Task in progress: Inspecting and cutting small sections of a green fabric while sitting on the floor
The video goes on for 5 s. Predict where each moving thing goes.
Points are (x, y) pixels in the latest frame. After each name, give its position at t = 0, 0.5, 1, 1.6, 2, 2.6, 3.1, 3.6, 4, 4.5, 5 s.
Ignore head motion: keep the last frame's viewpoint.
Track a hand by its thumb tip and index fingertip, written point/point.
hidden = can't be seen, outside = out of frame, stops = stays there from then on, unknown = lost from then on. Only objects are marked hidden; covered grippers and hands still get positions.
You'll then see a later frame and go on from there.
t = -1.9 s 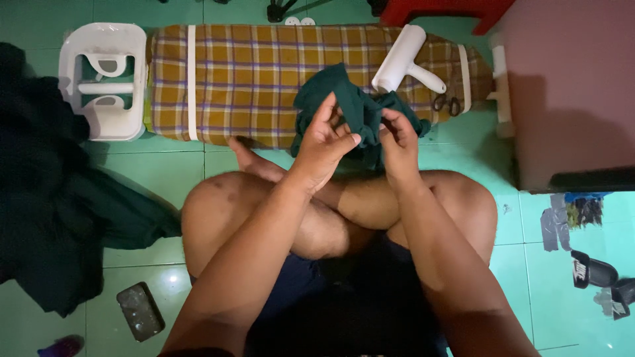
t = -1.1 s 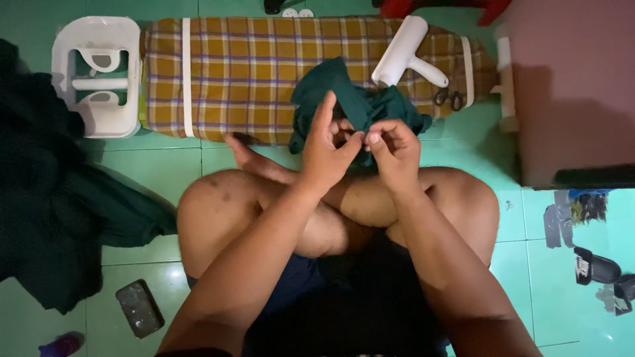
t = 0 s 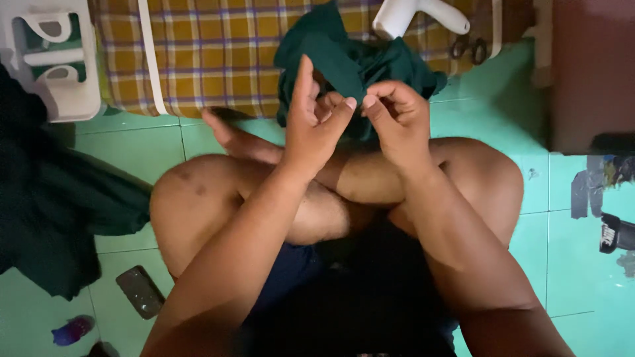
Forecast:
left hand: (349, 101)/(306, 56) (352, 99)/(307, 53) (354, 94)/(303, 47) (353, 96)/(302, 52) (348, 96)/(297, 53) (345, 95)/(299, 51) (324, 85)/(330, 91) (309, 67)/(309, 80) (266, 67)/(270, 57) (262, 61)/(275, 60) (264, 66)/(263, 57)
right hand: (366, 96)/(368, 98) (368, 97)/(370, 94) (360, 97)/(360, 89) (382, 81)/(378, 82) (360, 96)/(364, 92) (363, 93)/(364, 89) (385, 82)/(379, 70) (352, 102)/(350, 85) (377, 92)/(372, 99) (399, 78)/(393, 51) (409, 80)/(407, 43)

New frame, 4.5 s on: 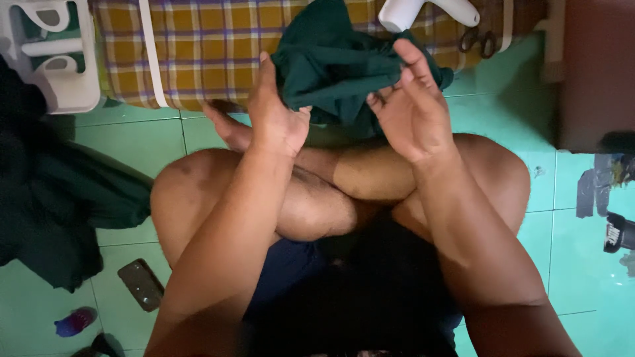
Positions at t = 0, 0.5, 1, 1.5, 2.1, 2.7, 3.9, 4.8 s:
left hand: (264, 55)/(277, 53) (266, 60)/(265, 50) (271, 60)/(268, 53) (347, 73)/(334, 28) (354, 84)/(358, 73) (358, 92)/(367, 67) (342, 76)/(351, 67) (359, 97)/(359, 96)
right hand: (405, 74)/(400, 45) (415, 76)/(413, 37) (425, 73)/(415, 37) (415, 72)/(397, 38) (401, 85)/(387, 59) (379, 96)/(372, 70) (377, 89)/(375, 86) (362, 104)/(373, 93)

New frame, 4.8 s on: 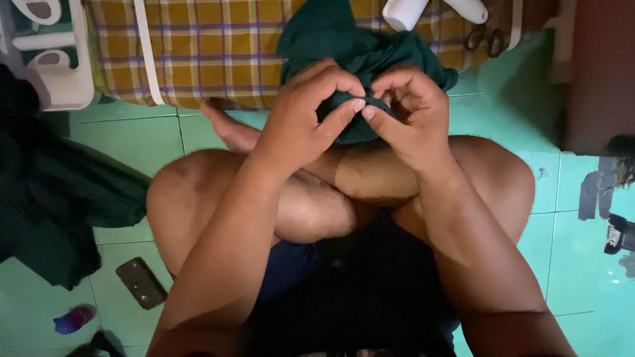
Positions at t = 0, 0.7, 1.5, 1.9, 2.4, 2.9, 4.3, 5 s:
left hand: (362, 99)/(362, 98) (356, 98)/(366, 92) (367, 100)/(373, 89) (356, 93)/(370, 90) (355, 100)/(369, 96) (360, 96)/(368, 97) (348, 86)/(350, 83) (351, 110)/(354, 110)
right hand: (365, 105)/(377, 93) (382, 105)/(390, 104) (374, 102)/(383, 96) (374, 106)/(385, 98) (372, 103)/(374, 105) (372, 110)/(374, 110) (370, 106)/(367, 97) (413, 70)/(413, 61)

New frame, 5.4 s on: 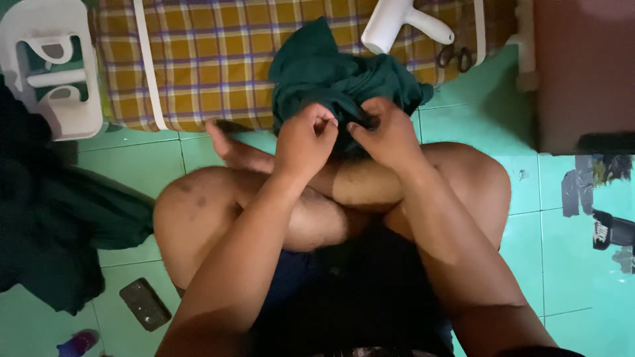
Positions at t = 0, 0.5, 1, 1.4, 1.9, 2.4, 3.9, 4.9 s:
black-handled scissors: (457, 45) (457, 45) (457, 45) (457, 45) (457, 45) (457, 45) hidden (469, 63)
left hand: (334, 123)/(331, 121) (336, 107)/(346, 114) (316, 92)/(317, 73) (341, 119)/(351, 82) (340, 111)/(347, 101) (337, 115)/(347, 107) (341, 99)/(352, 94) (328, 91)/(338, 79)
right hand: (351, 128)/(364, 107) (349, 118)/(352, 109) (352, 114)/(357, 102) (356, 115)/(354, 108) (356, 121)/(356, 113) (361, 120)/(366, 120) (419, 71)/(416, 65) (463, 71)/(468, 74)

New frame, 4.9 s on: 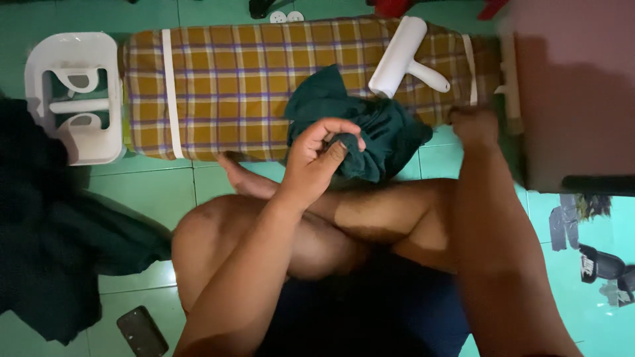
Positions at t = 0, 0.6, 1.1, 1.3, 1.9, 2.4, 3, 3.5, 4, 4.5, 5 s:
dark green fabric garment: (359, 127) (345, 130) (347, 128) (348, 126) (346, 123) (343, 124) (343, 124) (342, 124) (341, 129) (350, 134) (335, 131)
black-handled scissors: (464, 109) (395, 209) (373, 195) (371, 188) (368, 180) (366, 180) (367, 180) (365, 180) (407, 162) (471, 95) (458, 98)
left hand: (350, 138)/(359, 128) (356, 144)/(367, 135) (358, 150)/(367, 140) (360, 150)/(367, 140) (360, 152)/(367, 143) (357, 148)/(366, 141) (359, 148)/(365, 141) (359, 150)/(363, 142) (352, 144)/(360, 135) (312, 118)/(319, 129) (217, 92)/(244, 98)
right hand: (460, 117)/(464, 119) (423, 256)/(386, 228) (397, 227)/(362, 205) (393, 220)/(360, 199) (387, 214)/(359, 191) (379, 212)/(359, 188) (380, 212)/(362, 191) (380, 212)/(359, 191) (409, 199)/(393, 175) (469, 118)/(474, 114) (386, 145)/(393, 99)

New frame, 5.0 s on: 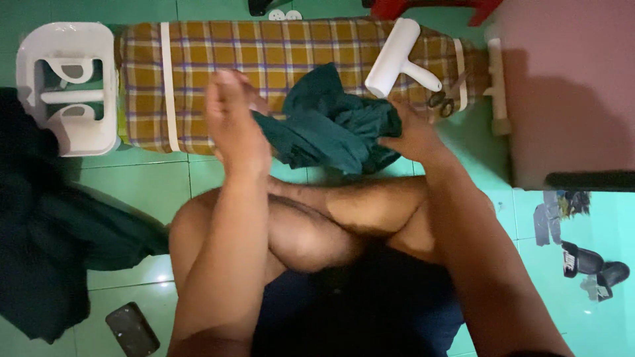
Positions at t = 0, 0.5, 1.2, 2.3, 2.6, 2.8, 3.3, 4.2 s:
dark green fabric garment: (332, 124) (339, 125) (300, 138) (280, 124) (280, 126) (282, 128) (279, 129) (287, 132)
left hand: (220, 78)/(246, 86) (216, 71)/(195, 60) (285, 119)/(290, 113) (336, 128)/(332, 128) (326, 141)/(322, 124) (317, 134)/(308, 117) (344, 154)/(321, 126) (321, 143)/(324, 131)
right hand: (380, 141)/(387, 97) (417, 101)/(411, 107) (343, 142)/(343, 114) (339, 133)/(338, 116) (348, 141)/(356, 140) (346, 148)/(353, 151) (352, 152)/(350, 150) (353, 148)/(357, 162)

